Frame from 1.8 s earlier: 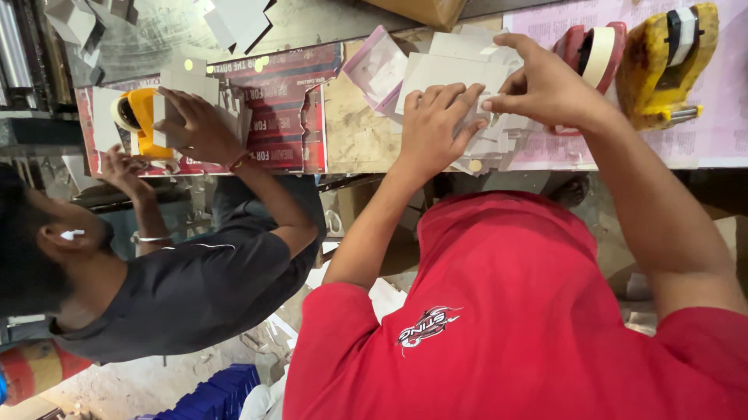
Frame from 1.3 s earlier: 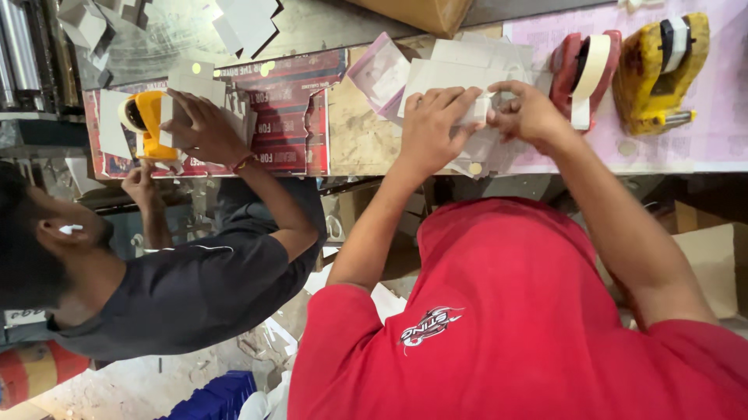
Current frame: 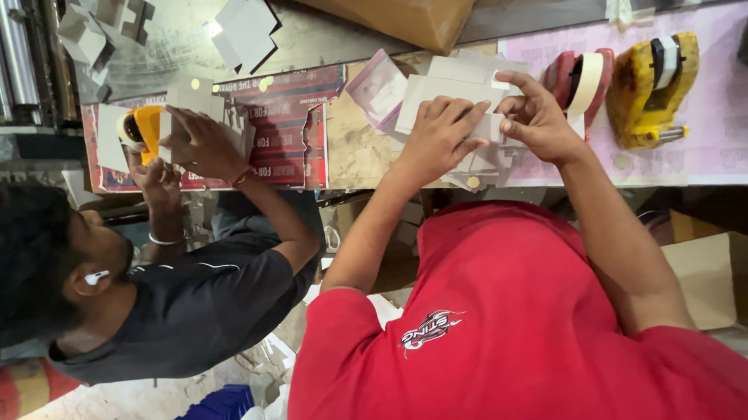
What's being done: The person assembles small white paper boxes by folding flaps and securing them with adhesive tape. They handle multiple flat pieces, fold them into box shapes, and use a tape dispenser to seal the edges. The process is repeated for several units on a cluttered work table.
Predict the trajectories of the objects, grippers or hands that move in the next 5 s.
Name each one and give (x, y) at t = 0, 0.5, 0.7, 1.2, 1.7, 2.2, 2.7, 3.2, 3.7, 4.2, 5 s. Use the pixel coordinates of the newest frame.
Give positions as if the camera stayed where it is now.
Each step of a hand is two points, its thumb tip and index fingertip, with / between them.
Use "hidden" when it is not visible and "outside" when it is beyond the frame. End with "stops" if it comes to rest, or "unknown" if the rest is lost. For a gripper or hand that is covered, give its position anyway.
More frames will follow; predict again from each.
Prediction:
small white paper box: (486, 126) (494, 121) (494, 119) (494, 119) (459, 114) (463, 93) (478, 112) (482, 103) stops
short strip of white tape: (499, 83) (517, 81) (519, 80) (518, 85) (485, 88) (506, 76) (499, 65) (502, 58) (535, 98) (518, 104) (501, 96)
left hand: (486, 145)/(487, 103) (494, 135)/(493, 98) (494, 134)/(492, 99) (495, 133)/(495, 100) (467, 133)/(455, 127) (480, 138)/(480, 119) (476, 131)/(486, 93) (476, 118)/(491, 85) (478, 120)/(488, 89) stops
right hand: (500, 126)/(498, 79) (510, 118)/(515, 75) (511, 116)/(516, 75) (509, 116)/(515, 78) (476, 128)/(488, 73) (475, 123)/(517, 65) (478, 137)/(516, 59) (482, 126)/(517, 54) (532, 102)/(530, 89) (521, 111)/(522, 99) (496, 106)/(506, 85)

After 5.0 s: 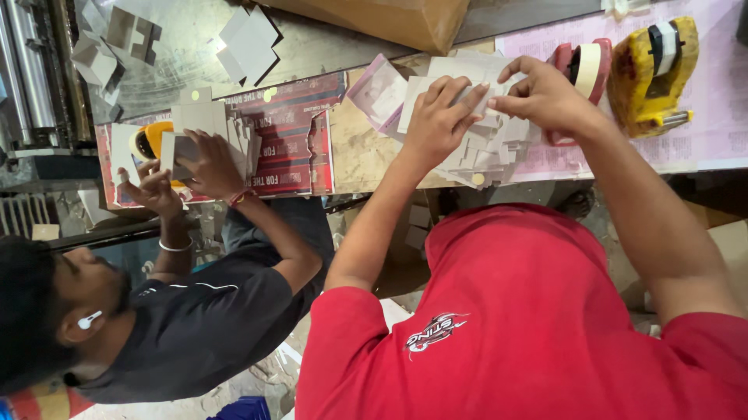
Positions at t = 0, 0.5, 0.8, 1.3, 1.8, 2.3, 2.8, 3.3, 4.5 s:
short strip of white tape: (497, 94) (495, 106) (495, 105) (498, 104) (616, 135) (722, 162) (716, 147) stops
short strip of white tape: hidden hidden hidden hidden hidden (578, 127) (578, 127) (582, 121) (498, 97)
right hand: (493, 104)/(501, 83) (483, 145)/(502, 100) (483, 127)/(506, 85) (505, 110)/(504, 109) (512, 179)/(518, 178) (701, 141)/(734, 157) (596, 139)/(607, 127) (579, 134)/(578, 142) (488, 118)/(506, 79)

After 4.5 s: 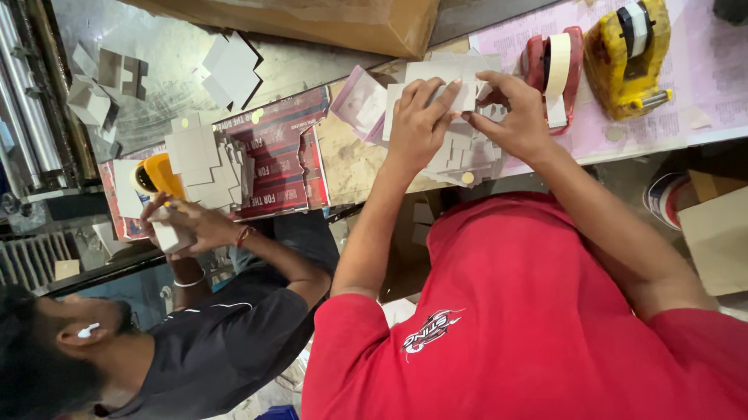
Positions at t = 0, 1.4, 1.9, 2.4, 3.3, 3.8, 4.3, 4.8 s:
small white paper box: (460, 97) (462, 103) (462, 99) (461, 99) (453, 100) (436, 109) (447, 111) (450, 108)
left hand: (457, 114)/(458, 82) (460, 119)/(460, 88) (459, 117)/(459, 85) (460, 115)/(457, 83) (444, 111)/(444, 81) (444, 152)/(436, 145) (446, 139)/(445, 100) (452, 129)/(452, 93)
right hand: (465, 114)/(477, 75) (465, 110)/(469, 93) (467, 103)/(464, 89) (474, 97)/(469, 90) (461, 136)/(468, 88) (474, 73)/(455, 74) (468, 117)/(457, 118) (464, 107)/(450, 104)

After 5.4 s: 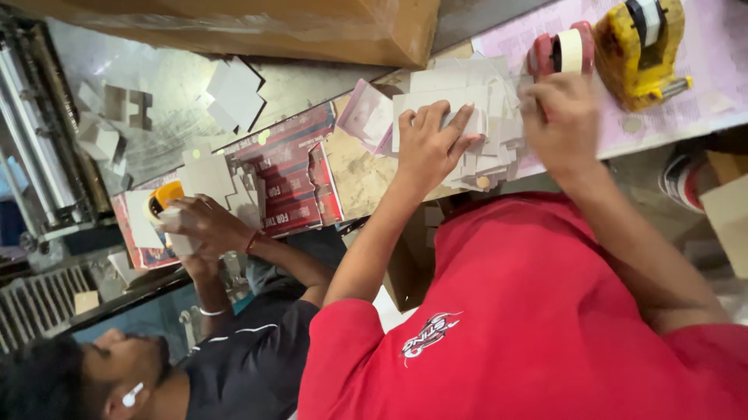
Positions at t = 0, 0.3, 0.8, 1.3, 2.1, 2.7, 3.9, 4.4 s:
short strip of white tape: hidden (567, 105) (582, 94) (573, 119) (530, 116) (482, 112) hidden hidden
right hand: (530, 102)/(532, 98) (564, 113)/(569, 121) (583, 107)/(589, 113) (574, 139)/(607, 132) (555, 154)/(570, 132) (480, 124)/(492, 92) (571, 113)/(582, 102) (578, 125)/(574, 136)

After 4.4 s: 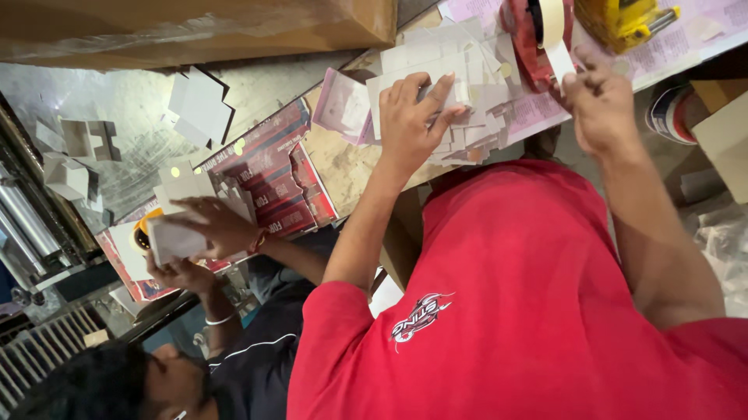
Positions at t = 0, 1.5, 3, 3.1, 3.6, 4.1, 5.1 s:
small white paper box: (450, 96) (455, 90) (464, 86) (463, 86) (461, 88) (464, 101) (454, 94)
short strip of white tape: (561, 62) (461, 59) (479, 89) (479, 88) (470, 87) (475, 99) hidden
left hand: (462, 111)/(451, 75) (462, 115)/(456, 64) (467, 105)/(459, 63) (466, 105)/(460, 63) (467, 109)/(461, 65) (457, 116)/(449, 64) (465, 111)/(446, 74)
right hand: (565, 76)/(561, 88) (446, 107)/(461, 51) (487, 89)/(490, 33) (485, 88)/(490, 32) (473, 87)/(475, 42) (461, 118)/(462, 82) (464, 94)/(463, 77)

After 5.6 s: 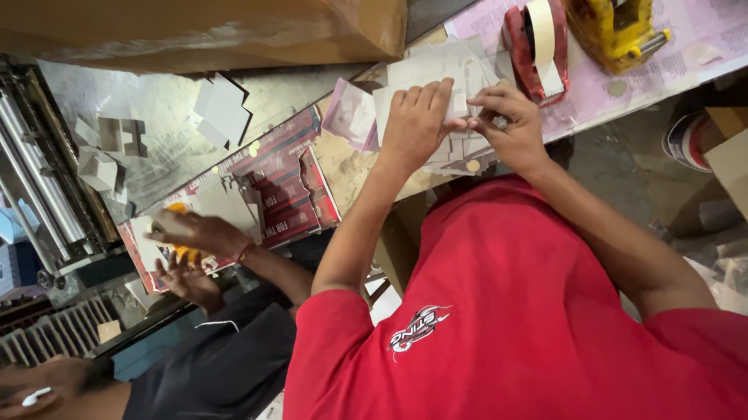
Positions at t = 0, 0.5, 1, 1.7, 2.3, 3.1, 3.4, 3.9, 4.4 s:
small white paper box: (456, 105) (461, 104) (450, 119) (426, 110) (440, 113) (438, 112) (479, 106) (482, 110) (399, 259)
left hand: (467, 123)/(448, 79) (473, 118)/(455, 75) (470, 142)/(443, 111) (441, 140)/(421, 100) (451, 135)/(435, 96) (434, 134)/(409, 79) (428, 131)/(430, 98) (447, 135)/(451, 117) (404, 250)/(395, 243)
right hand: (470, 124)/(472, 105) (472, 118)/(469, 99) (493, 107)/(475, 123) (460, 113)/(448, 98) (458, 124)/(451, 99) (474, 118)/(470, 114) (508, 92)/(484, 82) (501, 114)/(478, 112) (578, 86)/(581, 64)

